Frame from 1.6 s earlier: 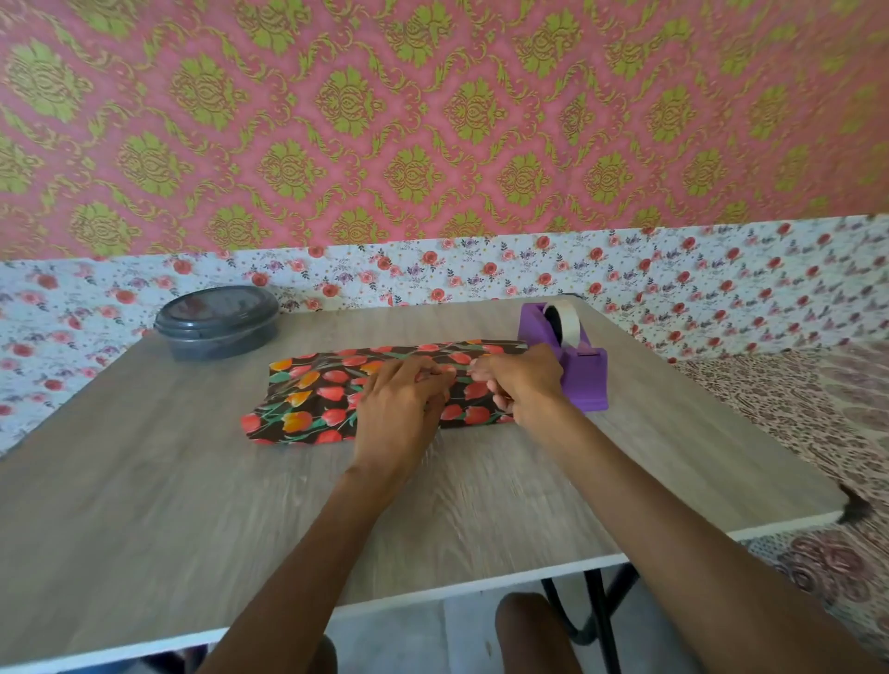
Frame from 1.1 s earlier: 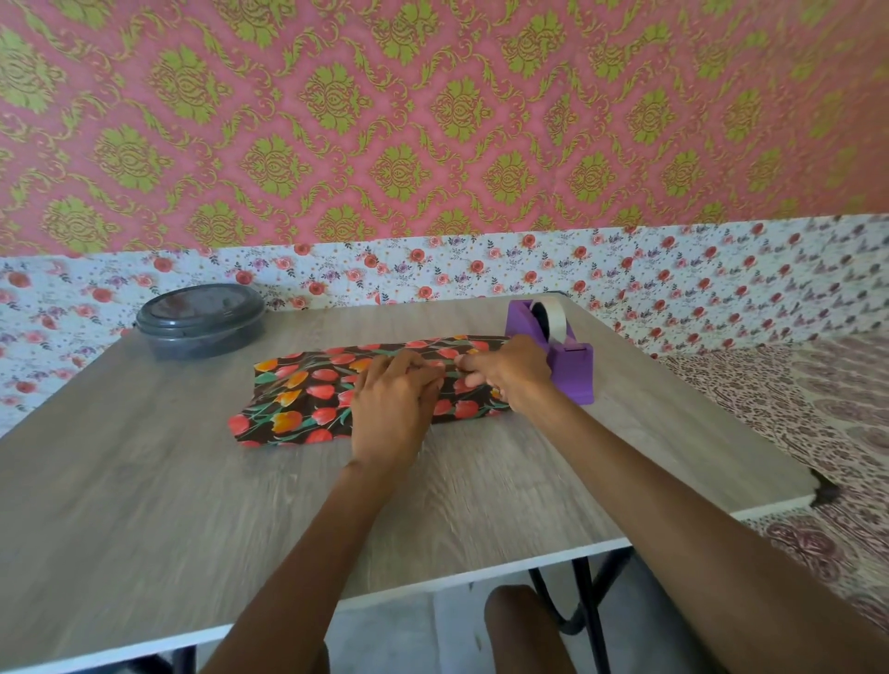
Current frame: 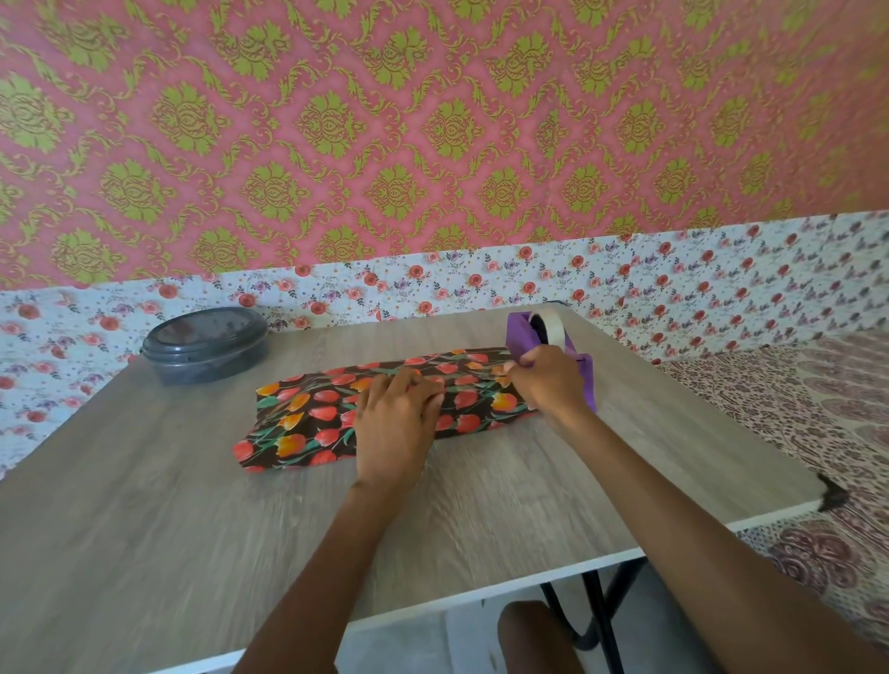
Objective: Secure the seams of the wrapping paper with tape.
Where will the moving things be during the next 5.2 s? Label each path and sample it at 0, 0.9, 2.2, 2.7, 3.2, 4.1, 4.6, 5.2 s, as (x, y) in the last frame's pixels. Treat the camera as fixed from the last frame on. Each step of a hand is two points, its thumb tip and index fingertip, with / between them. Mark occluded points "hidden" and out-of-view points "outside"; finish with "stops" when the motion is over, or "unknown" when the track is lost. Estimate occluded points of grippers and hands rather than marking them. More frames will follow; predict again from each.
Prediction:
box wrapped in tulip-print paper: (379, 407) (381, 407) (381, 405) (385, 407) (386, 408) (388, 408) (388, 409) (401, 410)
left hand: (433, 396)/(434, 389) (431, 399)/(432, 388) (433, 400)/(433, 363) (432, 403)/(444, 379) (429, 400)/(443, 385) (429, 402)/(444, 385) (429, 403)/(444, 387) (413, 410)/(427, 390)
right hand: (511, 364)/(517, 380) (475, 379)/(472, 377) (495, 392)/(471, 387) (484, 396)/(475, 389) (493, 412)/(479, 396) (501, 414)/(480, 394) (472, 404)/(475, 381) (533, 372)/(530, 370)

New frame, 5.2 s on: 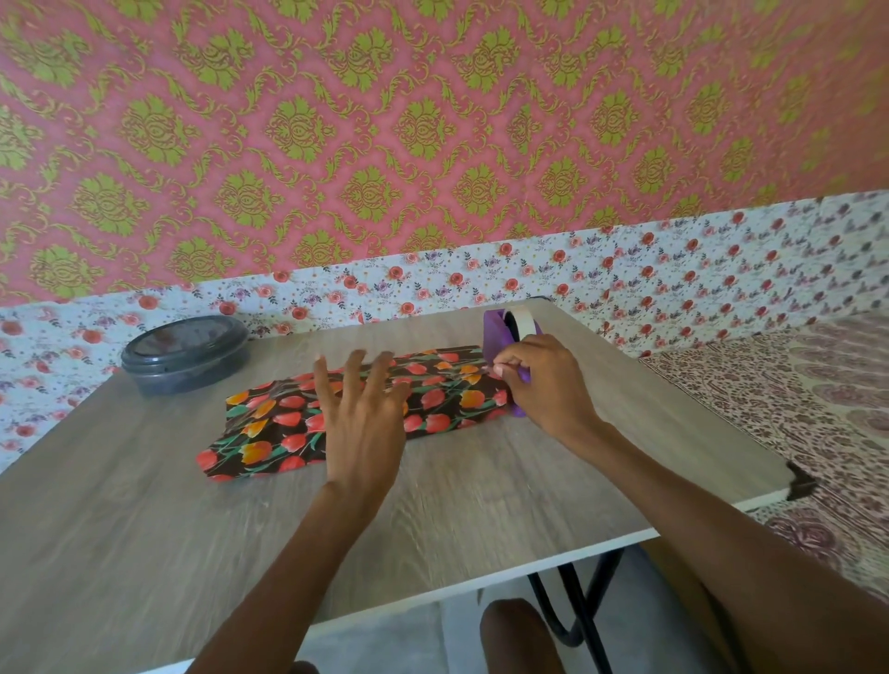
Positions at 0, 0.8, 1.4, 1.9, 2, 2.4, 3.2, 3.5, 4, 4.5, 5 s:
piece of clear tape: hidden hidden (542, 361) (551, 367) (553, 368) (459, 375) (304, 383) (300, 387) (287, 385) (296, 392) (291, 409)
left hand: (380, 412)/(394, 391) (533, 368)/(519, 368) (534, 369)/(525, 368) (532, 370)/(524, 368) (528, 372)/(522, 363) (385, 378)/(396, 372) (294, 379)/(297, 382) (288, 380)/(293, 388) (273, 375)/(288, 385) (279, 396)/(274, 361) (279, 428)/(281, 418)
right hand: (500, 370)/(497, 368) (529, 348)/(541, 350) (542, 366)/(548, 366) (556, 368)/(554, 370) (550, 365)/(550, 372) (454, 375)/(455, 336) (320, 391)/(309, 380) (326, 360)/(292, 384) (296, 384)/(301, 373) (322, 387)/(322, 380) (296, 403)/(310, 404)

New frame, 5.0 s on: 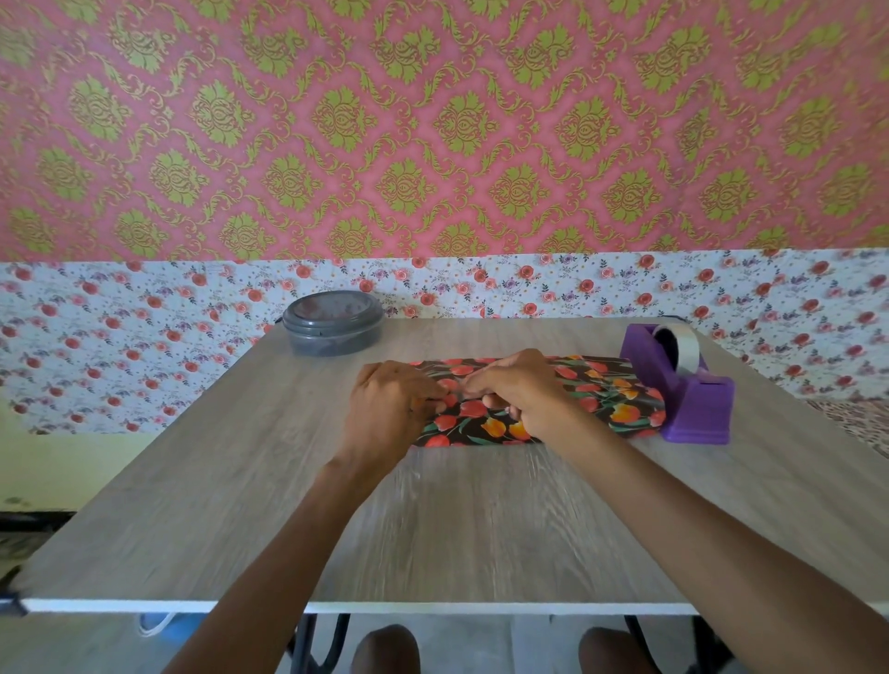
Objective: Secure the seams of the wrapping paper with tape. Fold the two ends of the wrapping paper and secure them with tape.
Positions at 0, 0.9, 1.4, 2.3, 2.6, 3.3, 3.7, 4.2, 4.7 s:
box wrapped in tulip-print paper: (528, 400) (526, 403) (525, 402) (519, 397) (491, 406) (489, 405) (516, 261) (534, 266) (543, 314)
left hand: (441, 407)/(442, 398) (434, 413)/(439, 394) (438, 414)/(442, 395) (438, 404)/(440, 393) (456, 365)/(437, 379) (531, 333)/(487, 359) (503, 175)/(472, 196) (493, 254)/(487, 248) (492, 271)/(503, 306)
right hand: (460, 387)/(470, 390) (457, 385)/(482, 377) (485, 381)/(494, 390) (456, 417)/(469, 380) (507, 383)/(535, 409) (538, 371)/(534, 378) (535, 245)/(558, 204) (552, 267)/(569, 228) (558, 300)/(566, 289)

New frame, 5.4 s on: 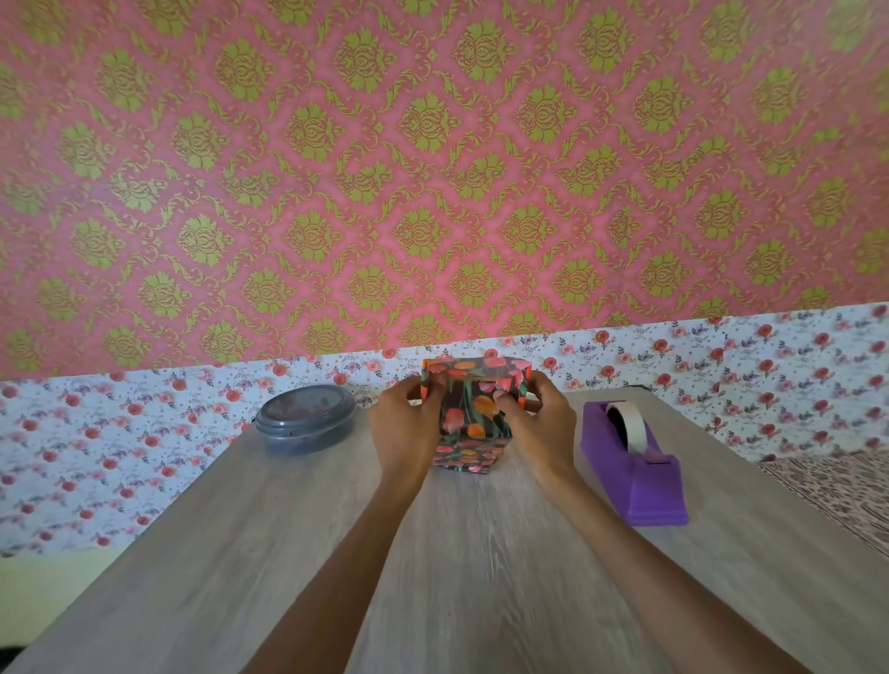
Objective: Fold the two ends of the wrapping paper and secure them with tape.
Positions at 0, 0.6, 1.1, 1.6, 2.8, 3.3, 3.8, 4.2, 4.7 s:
box wrapped in tulip-print paper: (472, 417) (472, 414) (479, 416) (506, 418) (539, 426) stops
piece of clear tape: hidden hidden hidden hidden hidden hidden hidden (656, 464) (667, 487)
left hand: (436, 372)/(436, 383) (455, 388)/(438, 383) (483, 387)/(452, 389) (490, 394)/(476, 391) (515, 399)/(503, 397) stops
right hand: (499, 393)/(509, 384) (499, 386)/(509, 386) (505, 385)/(514, 388) (531, 385)/(539, 387) (643, 460)/(650, 451) (651, 465)/(650, 460) (648, 464)/(653, 460) (655, 480)/(660, 475) (664, 488)/(675, 486)

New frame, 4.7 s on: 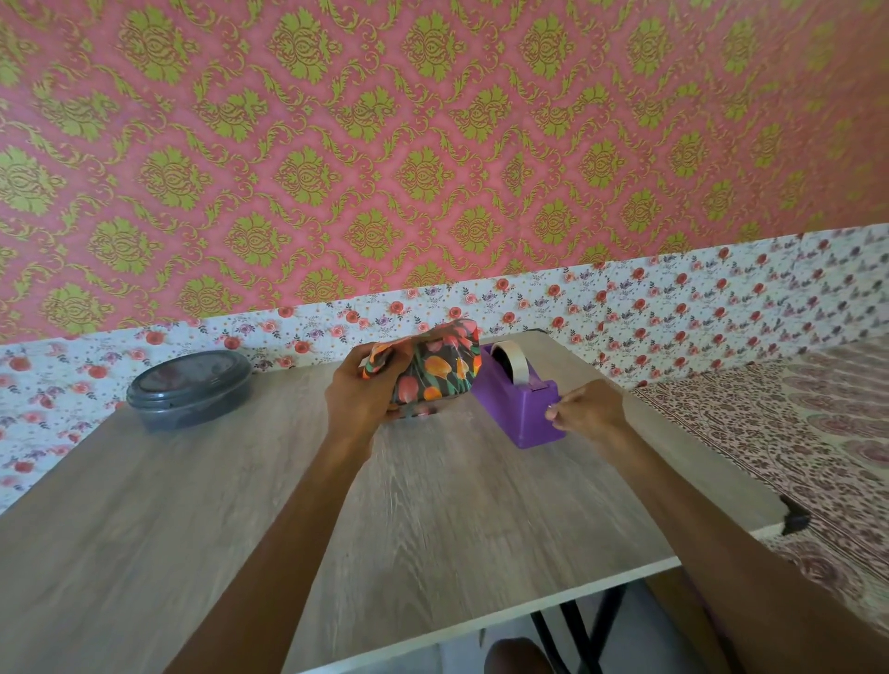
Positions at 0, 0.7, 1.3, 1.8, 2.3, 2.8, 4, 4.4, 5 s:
box wrapped in tulip-print paper: (429, 371) (424, 365) (414, 371) (415, 370) (416, 371) (410, 365) (398, 360) stops
piece of clear tape: (550, 413) (466, 381) (424, 342) hidden hidden hidden hidden hidden hidden
left hand: (404, 346)/(391, 345) (404, 339)/(390, 341) (405, 337)/(393, 340) (406, 347)/(394, 342) (404, 344)/(388, 341) (390, 329)/(368, 333) (349, 311)/(356, 302) (344, 336)/(356, 315) (329, 355)/(354, 337)
right hand: (547, 414)/(557, 411) (460, 379)/(475, 332) (424, 340)/(464, 326) (442, 338)/(476, 329) (422, 337)/(493, 327) (424, 330)/(446, 337) (433, 325)/(437, 315) (440, 335)/(441, 319) (462, 335)/(447, 323)

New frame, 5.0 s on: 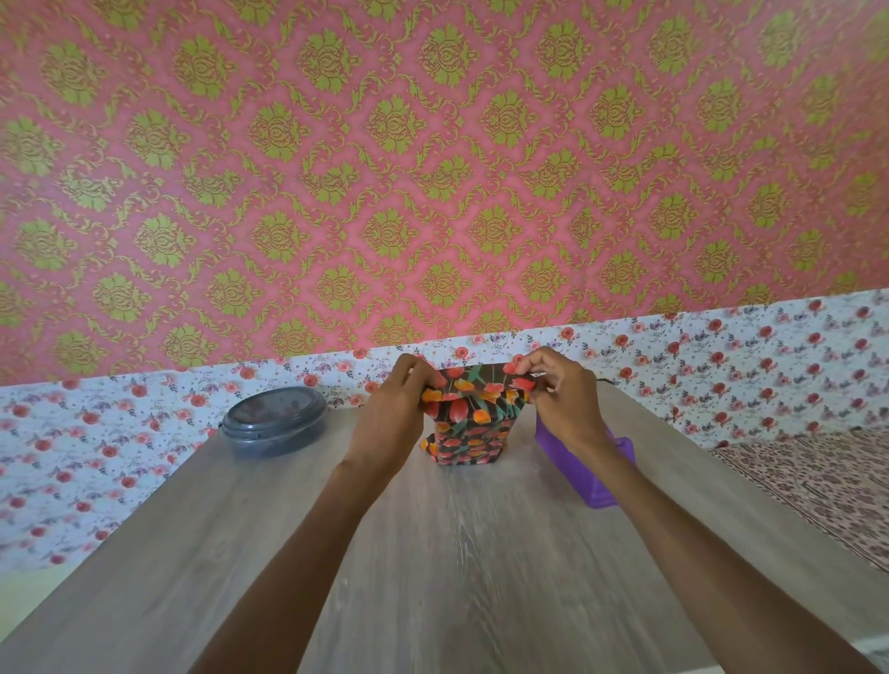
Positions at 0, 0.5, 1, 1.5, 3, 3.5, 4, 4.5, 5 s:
box wrapped in tulip-print paper: (472, 414) (476, 439) (469, 457) (468, 458) (467, 459) (466, 442) (454, 424) stops
left hand: (409, 401)/(433, 385) (420, 463)/(439, 440) (432, 488)/(437, 479) (445, 479)/(434, 479) (418, 529)/(427, 485) (416, 439)/(411, 435) (409, 399)/(400, 380) (392, 383)/(401, 375) (396, 380)/(408, 367)
right hand: (535, 387)/(521, 375) (549, 438)/(519, 435) (519, 488)/(538, 500) (510, 478)/(516, 471) (520, 526)/(526, 483) (517, 444)/(519, 420) (509, 380)/(504, 371) (510, 370)/(509, 369) (508, 369)/(506, 358)

